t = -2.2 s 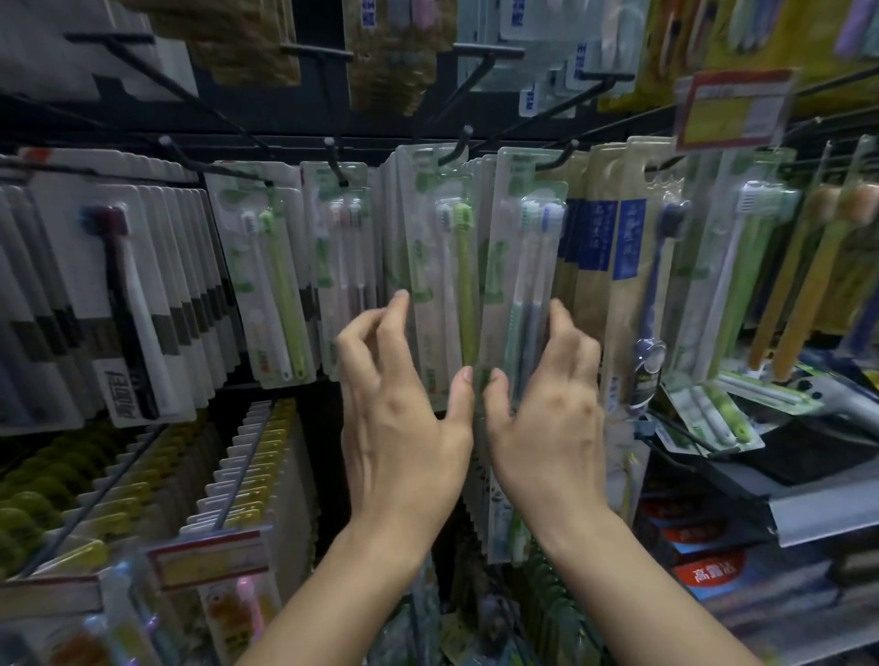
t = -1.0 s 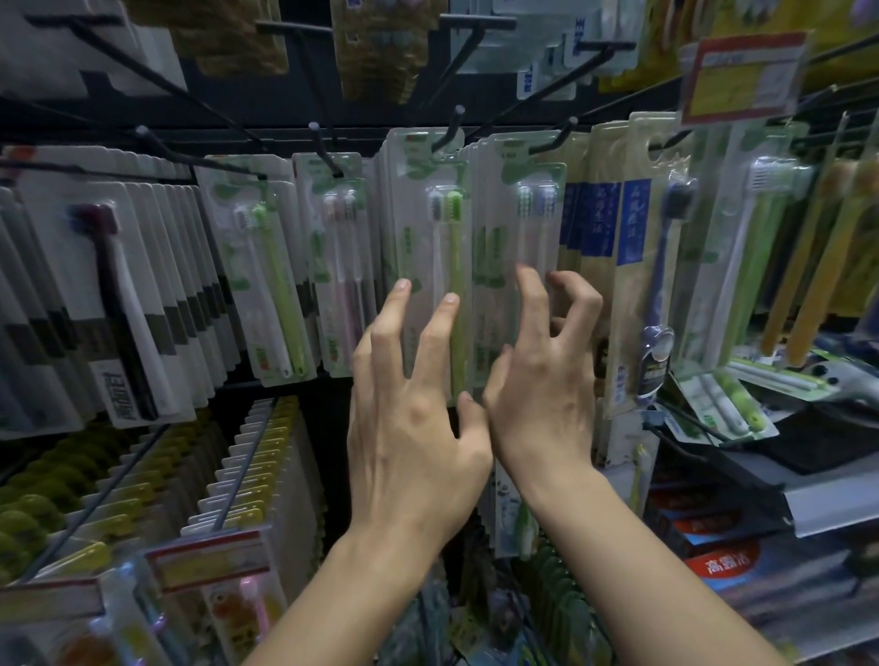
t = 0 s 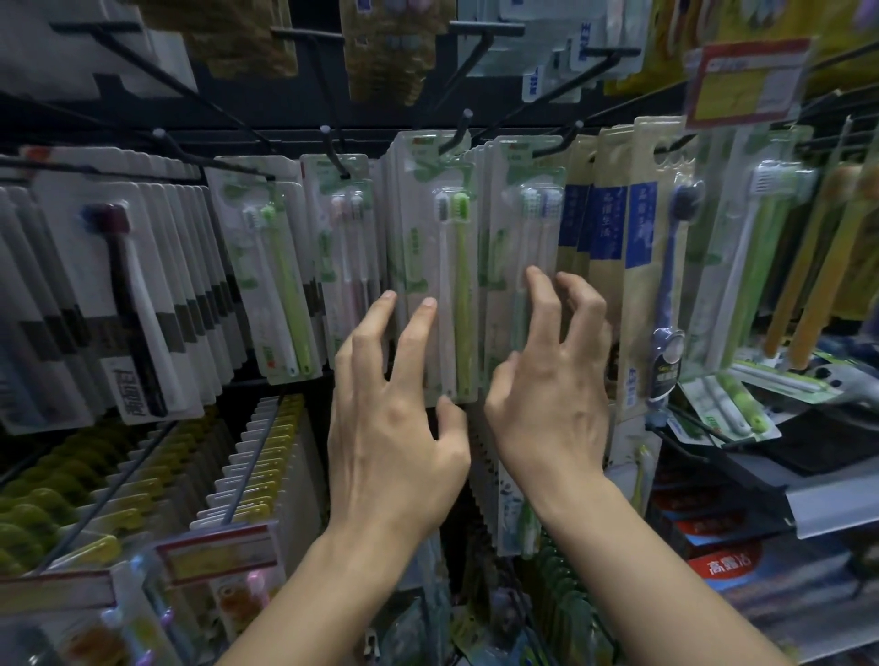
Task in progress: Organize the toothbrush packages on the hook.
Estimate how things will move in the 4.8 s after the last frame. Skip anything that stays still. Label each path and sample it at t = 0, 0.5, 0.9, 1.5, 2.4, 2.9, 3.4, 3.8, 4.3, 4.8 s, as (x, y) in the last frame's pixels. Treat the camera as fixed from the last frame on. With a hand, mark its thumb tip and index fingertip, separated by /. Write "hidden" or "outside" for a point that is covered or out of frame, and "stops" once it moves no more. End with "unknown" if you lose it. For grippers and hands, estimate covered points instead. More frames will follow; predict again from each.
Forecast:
green and white toothbrush pack: (271, 277) (271, 277) (271, 277) (271, 262) (256, 284) (241, 286) (206, 286) (182, 290) (181, 286) (289, 264)
pink and gray toothbrush pack: (346, 261) (346, 261) (346, 261) (351, 261) (340, 275) (336, 278) (316, 284) (331, 287) (350, 286) (420, 273)
left hand: (446, 398)/(429, 302) (368, 381)/(343, 319) (301, 333)/(281, 293) (304, 327)/(294, 303) (224, 318)/(209, 286) (208, 308)/(192, 286) (242, 320)/(158, 297) (213, 352)/(119, 324) (206, 369)/(100, 326) (315, 356)/(213, 302)
right hand: (518, 361)/(538, 273) (439, 356)/(424, 307) (322, 350)/(330, 296) (317, 366)/(347, 305) (345, 340)/(357, 279) (319, 327)/(357, 271) (293, 346)/(336, 277) (318, 372)/(352, 297) (334, 389)/(379, 306) (386, 382)/(446, 303)

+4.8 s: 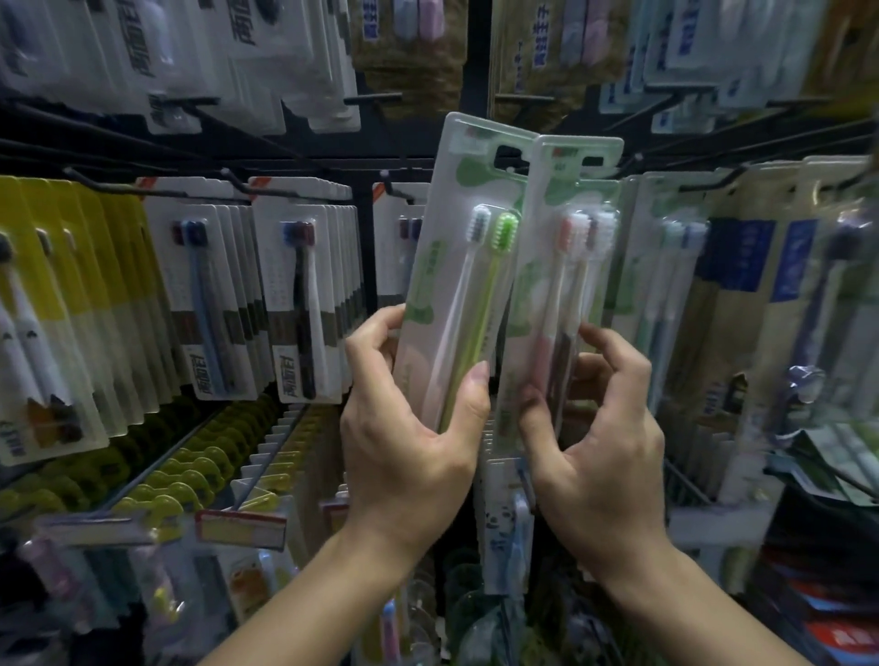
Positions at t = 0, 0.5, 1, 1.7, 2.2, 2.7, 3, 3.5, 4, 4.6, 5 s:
green and white toothbrush pack: (459, 282) (544, 291) (565, 291) (581, 293) (580, 290) (581, 278) (581, 272) (579, 273) (582, 288) stops
pink and gray toothbrush pack: (556, 295) (641, 302) (666, 309) (671, 309) (670, 306) (674, 288) (673, 285) (674, 281) (672, 303) stops
left hand: (480, 362)/(402, 309) (569, 363)/(486, 291) (601, 350)/(516, 290) (618, 343)/(542, 293) (612, 355)/(535, 294) (606, 344)/(598, 246) (615, 331)/(612, 233) (615, 337)/(606, 235) (551, 323)/(533, 272) (421, 308)/(426, 290) (419, 326)/(421, 300)
right hand: (525, 391)/(588, 325) (628, 384)/(680, 327) (666, 384)/(709, 331) (668, 373)/(707, 326) (665, 373)/(710, 328) (649, 350)/(680, 276) (636, 330)/(677, 260) (629, 335)/(674, 265) (604, 345)/(621, 287) (441, 330)/(455, 284) (427, 338)/(465, 295)

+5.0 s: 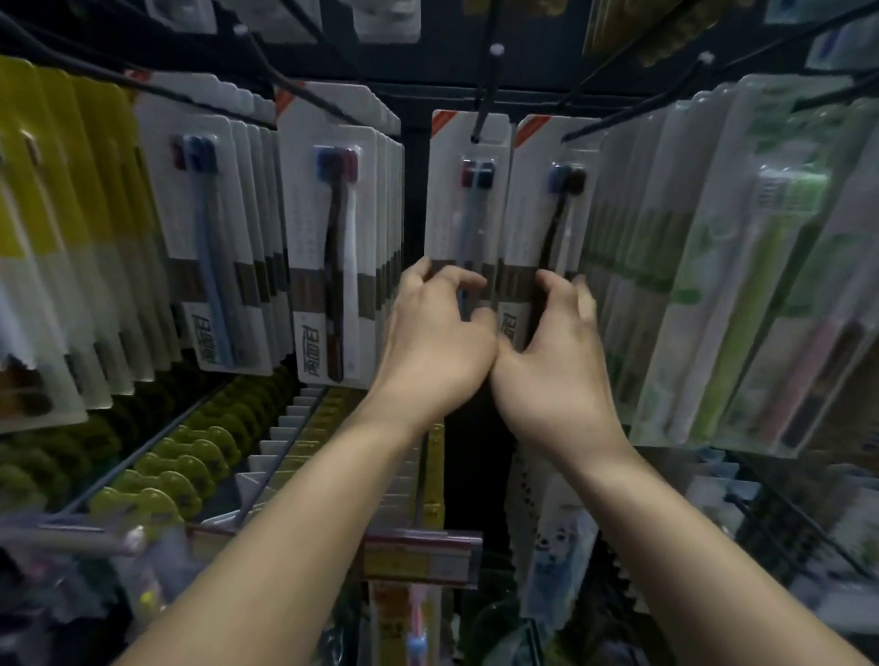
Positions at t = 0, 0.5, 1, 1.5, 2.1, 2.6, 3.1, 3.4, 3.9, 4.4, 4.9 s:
blue and white toothbrush pack: (464, 227) (467, 230) (462, 240) (460, 259) (457, 273) (447, 255) (425, 239) (351, 240) (150, 259) (59, 266) (52, 250)
black and white toothbrush pack: (545, 231) (546, 235) (547, 251) (565, 261) (599, 291) (628, 302) (623, 291) (557, 275) (382, 275) (333, 267) (331, 265)
left hand: (481, 301)/(484, 268) (495, 310)/(490, 283) (465, 293)/(474, 278) (469, 280)/(453, 278) (505, 297)/(438, 305) (487, 329)/(414, 333) (452, 340)/(375, 328) (374, 337)/(301, 310) (174, 326)/(95, 319) (88, 295)/(12, 301) (85, 279)/(2, 287)
right hand: (491, 317)/(542, 266) (499, 323)/(541, 288) (535, 328)/(554, 294) (552, 310)/(633, 258) (580, 372)/(663, 305) (620, 403)/(713, 324) (610, 413)/(710, 314) (552, 414)/(652, 304) (400, 396)/(468, 284) (345, 387)/(408, 282) (339, 385)/(411, 282)

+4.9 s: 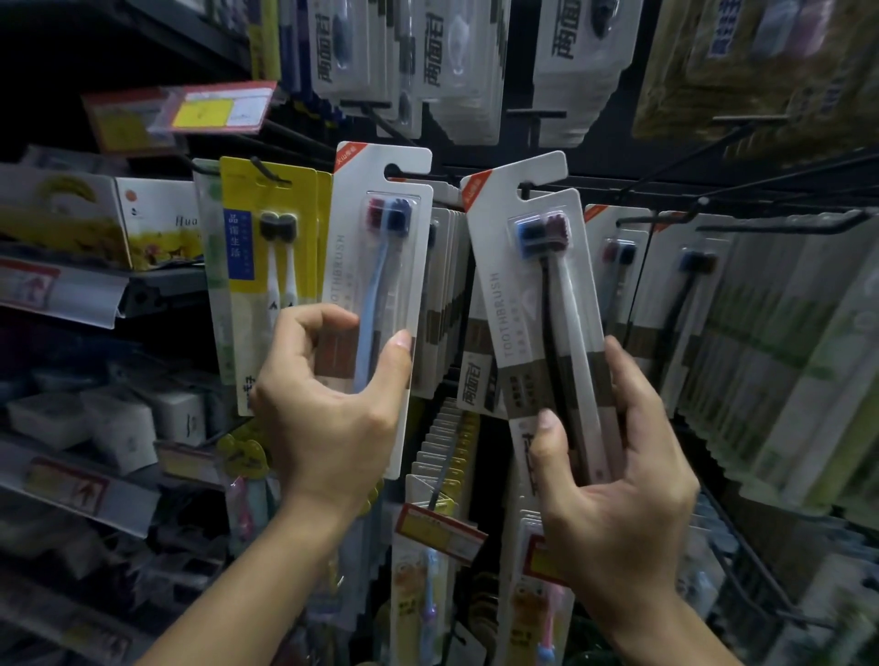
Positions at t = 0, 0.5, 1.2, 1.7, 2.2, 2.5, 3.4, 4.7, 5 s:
blue and white toothbrush pack: (374, 305) (371, 302) (369, 304) (382, 307) (399, 295) (405, 289) (401, 280) (406, 287) (408, 292)
black and white toothbrush pack: (547, 330) (538, 336) (541, 338) (516, 337) (506, 316) (508, 314) (507, 305) (508, 308) (515, 304)
left hand: (402, 327)/(357, 327) (399, 323)/(352, 325) (395, 322)/(349, 319) (415, 328)/(373, 294) (417, 304)/(386, 283) (424, 301)/(392, 284) (422, 304)/(398, 286) (422, 331)/(378, 302) (460, 355)/(438, 325)
right hand: (547, 415)/(609, 348) (538, 413)/(596, 343) (542, 409)/(605, 342) (516, 393)/(523, 367) (514, 377)/(511, 400) (517, 367)/(516, 385) (514, 351)/(518, 360) (538, 373)/(544, 373) (563, 376)/(569, 378)

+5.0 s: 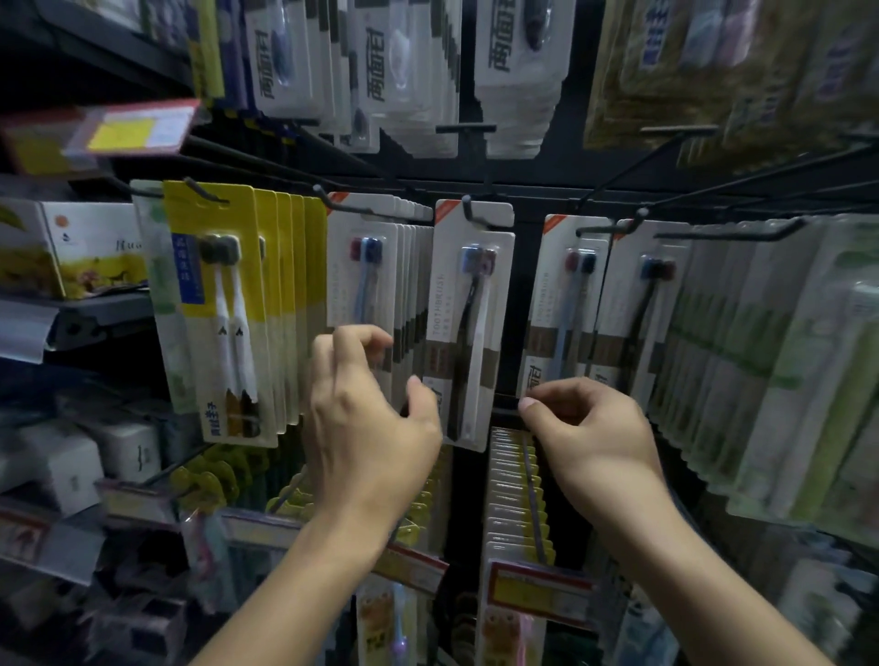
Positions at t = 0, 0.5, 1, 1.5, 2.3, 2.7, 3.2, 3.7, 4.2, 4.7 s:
blue and white toothbrush pack: (564, 313) (564, 313) (564, 313) (567, 307) (572, 321) (576, 330) (578, 345) (577, 356) (572, 362) (558, 365)
black and white toothbrush pack: (640, 316) (640, 316) (640, 316) (637, 314) (636, 339) (649, 344) (659, 354) (665, 360) (696, 367) (736, 366)
left hand: (415, 375)/(389, 346) (538, 381)/(536, 378) (607, 372)/(590, 333) (593, 380)/(584, 360) (588, 351)/(589, 320) (593, 351)/(583, 295) (597, 360)/(584, 310) (597, 374)/(580, 325) (584, 397)/(562, 346) (556, 421)/(513, 364)
right hand: (524, 391)/(530, 392) (590, 392)/(597, 380) (617, 388)/(642, 359) (599, 380)/(622, 360) (616, 370)/(625, 356) (634, 371)/(649, 353) (668, 381)/(666, 357) (689, 409)/(680, 374) (707, 444)/(711, 403) (728, 461)/(739, 428)

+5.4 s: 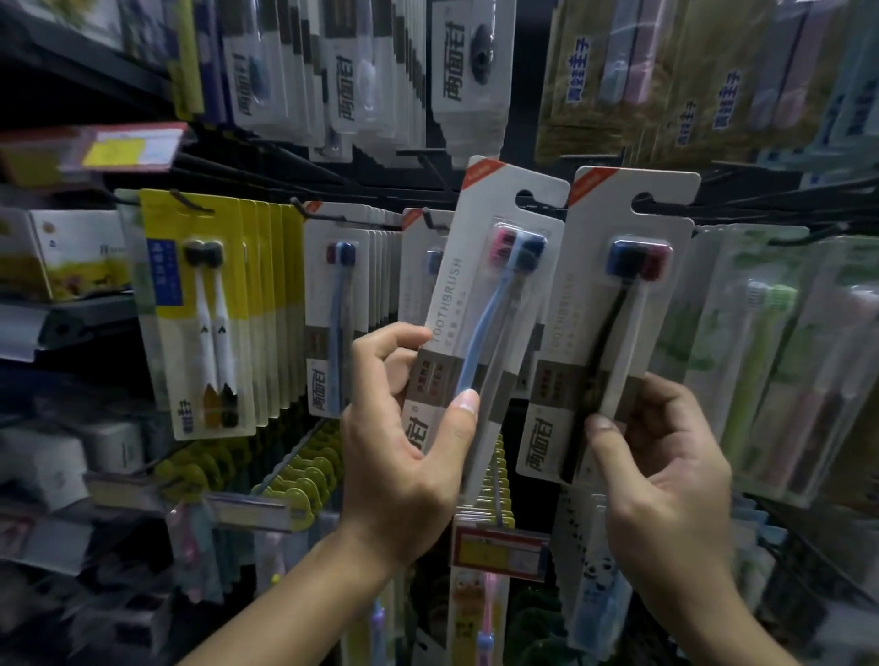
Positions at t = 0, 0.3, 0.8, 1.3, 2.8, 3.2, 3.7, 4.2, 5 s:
blue and white toothbrush pack: (481, 330) (417, 342) (310, 340) (288, 331) (328, 320) (332, 312) stops
black and white toothbrush pack: (608, 330) (535, 336) (433, 333) (423, 345) (429, 330) (428, 329) (431, 323) stops
left hand: (467, 390)/(433, 340) (408, 397)/(374, 352) (311, 387)/(274, 356) (294, 374)/(270, 352) (339, 348)/(309, 292) (366, 362)/(309, 288) (368, 369)/(319, 291) (390, 367)/(381, 330) (551, 382)/(535, 352)
right hand: (592, 414)/(607, 387) (530, 414)/(542, 385) (449, 403)/(458, 367) (438, 396)/(440, 371) (436, 380)/(441, 383) (434, 373)/(438, 379) (431, 373)/(447, 408) (464, 356)/(475, 405) (551, 379)/(566, 363)

